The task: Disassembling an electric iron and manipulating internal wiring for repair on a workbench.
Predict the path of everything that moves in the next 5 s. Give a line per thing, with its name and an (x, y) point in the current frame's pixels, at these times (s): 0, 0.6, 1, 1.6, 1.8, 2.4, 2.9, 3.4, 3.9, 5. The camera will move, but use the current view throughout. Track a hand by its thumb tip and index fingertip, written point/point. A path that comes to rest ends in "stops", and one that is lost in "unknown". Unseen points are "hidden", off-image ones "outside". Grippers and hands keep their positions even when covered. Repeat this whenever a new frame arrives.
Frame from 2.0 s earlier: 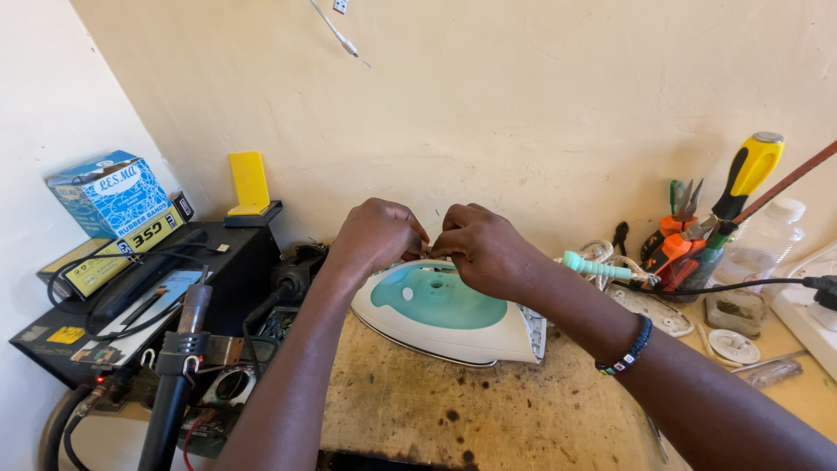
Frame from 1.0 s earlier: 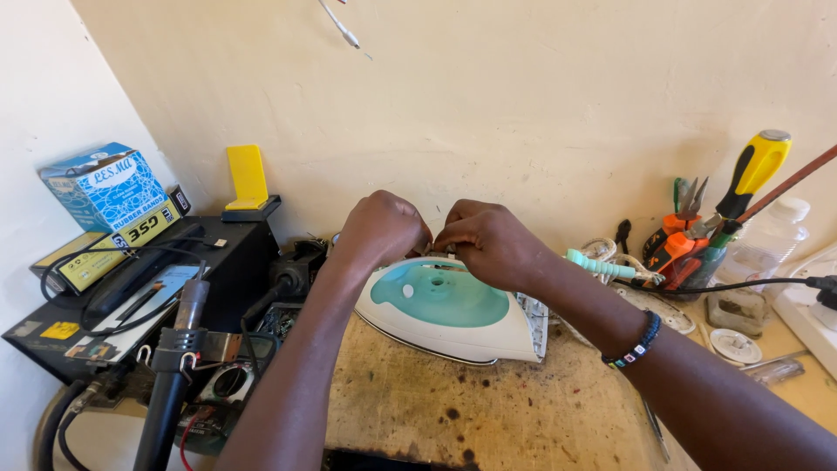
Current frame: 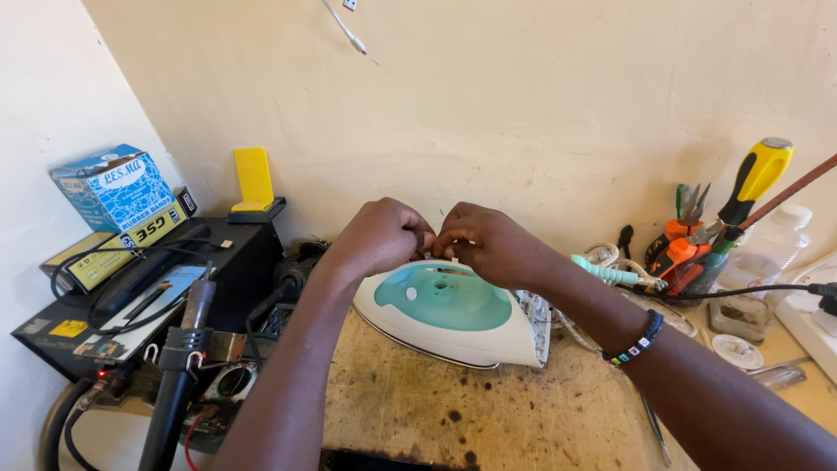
thin black wire: (435, 253) (435, 250) (433, 253) hidden hidden hidden (433, 251) (434, 249) (435, 249) (471, 251)
left hand: (426, 243)/(435, 243) (428, 241)/(433, 244) (431, 243)/(433, 243) (435, 245)/(433, 243) (433, 245)/(433, 244) (424, 247)/(429, 251) (420, 245)/(435, 247) (427, 240)/(433, 238) (430, 240)/(436, 239) (450, 238)/(452, 241)
right hand: (448, 250)/(439, 257) (451, 246)/(441, 252) (453, 249)/(438, 256) (457, 243)/(427, 257) (456, 247)/(427, 259) (454, 250)/(432, 260) (456, 245)/(438, 256) (465, 248)/(438, 260) (457, 246)/(436, 252) (499, 250)/(481, 247)

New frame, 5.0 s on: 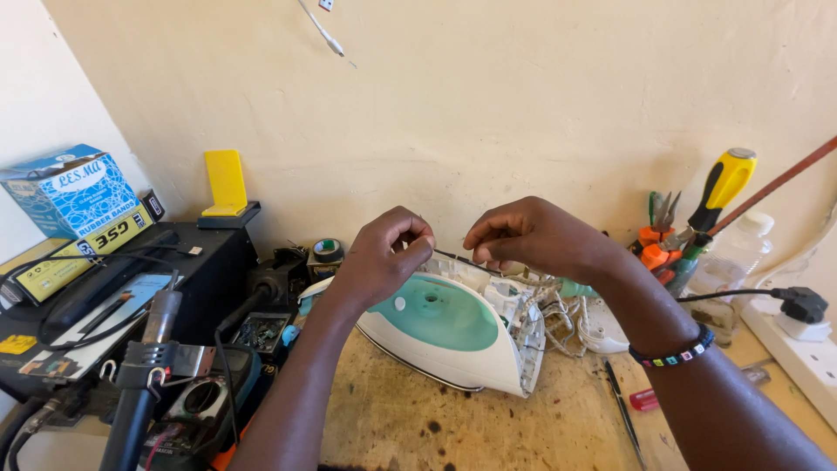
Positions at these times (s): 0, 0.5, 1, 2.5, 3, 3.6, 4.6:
thin black wire: (452, 256) (446, 236) (484, 238) (576, 313) (541, 314) (514, 273) (555, 283)
left hand: (431, 243)/(433, 245) (424, 225)/(438, 222) (422, 239)/(432, 225) (420, 237)/(428, 232) (420, 235)/(429, 231) (430, 247)/(438, 235) (530, 345)/(519, 329)
right hand: (480, 256)/(462, 252) (462, 252)/(456, 251) (497, 247)/(494, 250) (602, 309)/(600, 322) (535, 315)/(558, 327) (494, 290)/(486, 299) (531, 308)/(525, 318)

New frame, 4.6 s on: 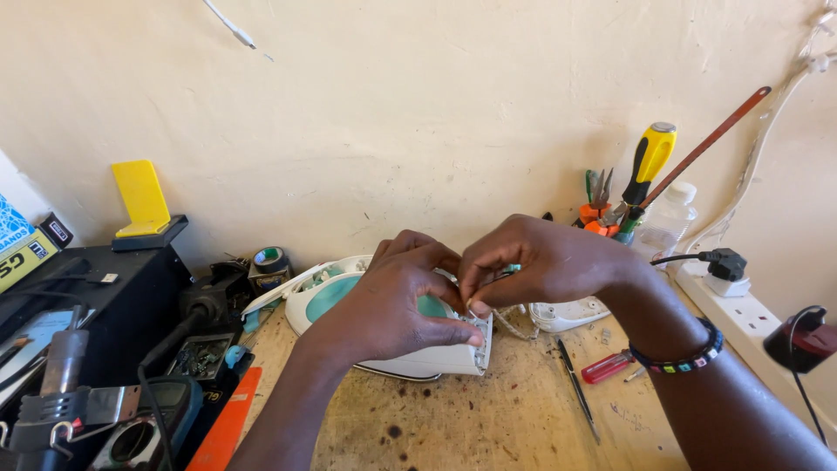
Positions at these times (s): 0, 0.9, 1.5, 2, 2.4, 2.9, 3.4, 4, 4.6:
thin black wire: (492, 275) (475, 279) (478, 285) (425, 235) (409, 230) (408, 259) (370, 260) stops
left hand: (475, 339)/(464, 323) (459, 285)/(458, 278) (454, 286)/(453, 277) (434, 262)/(436, 256) (418, 254)/(418, 249) (396, 250)/(398, 235) (356, 248)/(363, 245) (349, 253)/(356, 261) (368, 253)/(363, 258)
right hand: (470, 303)/(465, 314) (487, 316)/(481, 324) (474, 318)/(470, 324) (470, 266)/(451, 258) (433, 249)/(418, 245) (415, 255)/(406, 255) (394, 259)/(381, 269) (389, 257)/(369, 266) (395, 259)/(374, 268)

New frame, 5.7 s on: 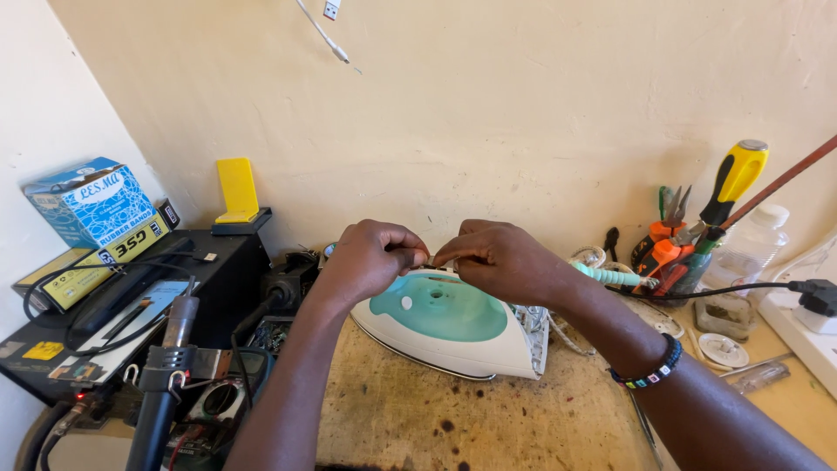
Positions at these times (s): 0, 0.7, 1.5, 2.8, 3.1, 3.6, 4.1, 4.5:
thin black wire: (433, 266) (430, 261) (441, 258) (458, 261) (455, 260) stops
left hand: (422, 258)/(430, 255) (418, 250)/(424, 250) (420, 238)/(427, 241) (438, 246)/(441, 227) (436, 242)/(433, 232) (436, 240)/(427, 224) (432, 247)/(434, 225) (426, 246)/(428, 225)
right hand: (462, 260)/(430, 264) (454, 255)/(428, 260) (445, 254)/(437, 264) (436, 244)/(441, 244) (429, 243)/(440, 243) (431, 243)/(438, 246) stops

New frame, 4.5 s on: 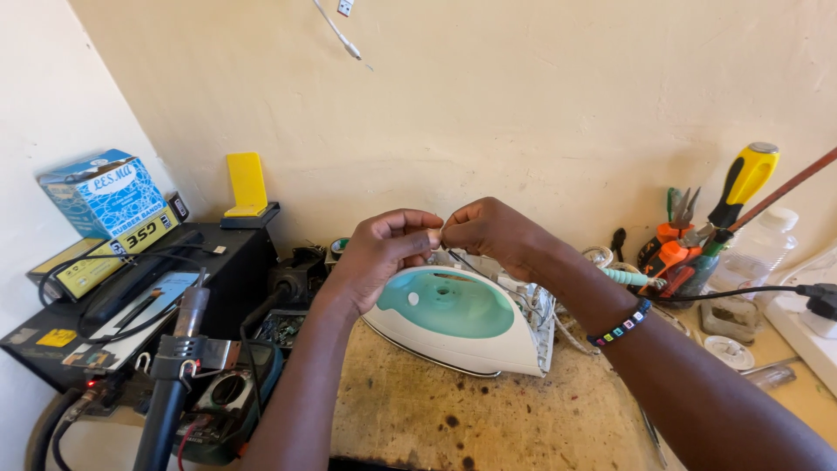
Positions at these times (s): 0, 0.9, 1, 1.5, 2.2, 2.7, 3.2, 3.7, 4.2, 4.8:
thin black wire: (458, 259) (439, 262) (437, 262) (433, 262) (432, 261) (433, 261) (430, 260) (433, 261) (441, 262) (443, 266)
left hand: (437, 244)/(438, 222) (430, 255)/(430, 249) (429, 256)/(429, 249) (422, 257)/(431, 253) (426, 254)/(431, 249) (428, 254)/(430, 248) (427, 253)/(434, 247) (429, 256)/(436, 246) (421, 262)/(432, 254) (437, 228)/(444, 259)
right hand: (439, 243)/(449, 247) (461, 252)/(436, 263) (467, 248)/(434, 266) (470, 253)/(425, 265) (472, 257)/(428, 265) (474, 255)/(434, 262) (478, 255)/(428, 266) (481, 254)/(428, 267) (479, 250)/(440, 258) (469, 261)/(437, 268)

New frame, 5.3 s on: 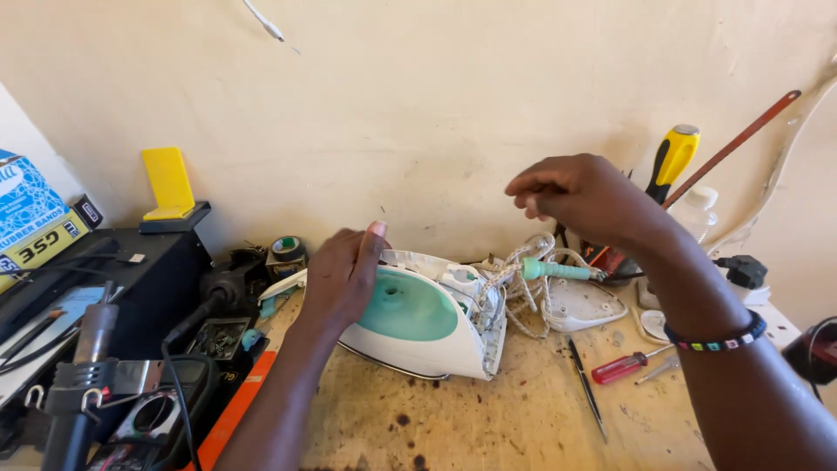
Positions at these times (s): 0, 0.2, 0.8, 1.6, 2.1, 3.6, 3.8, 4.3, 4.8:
white and teal electric iron: (405, 317) (406, 318) (410, 326) (408, 328) (408, 328) (409, 289) (407, 291) stops
thin black wire: hidden hidden hidden (483, 262) (426, 258) (421, 225) (413, 230) (426, 233) (418, 241)
left hand: (378, 226)/(389, 261) (378, 230)/(386, 262) (378, 230)/(391, 269) (475, 246)/(484, 240) (406, 249)/(410, 243) (399, 252)/(410, 233) (403, 260)/(393, 225) (411, 258)/(413, 237) (394, 251)/(385, 268)
right hand: (533, 204)/(508, 192) (527, 243)/(498, 241) (500, 297)/(509, 314) (491, 291)/(485, 265) (459, 240)/(456, 241) (426, 230)/(418, 228) (423, 236)/(413, 231) (426, 241)/(416, 231) (429, 244)/(422, 235)

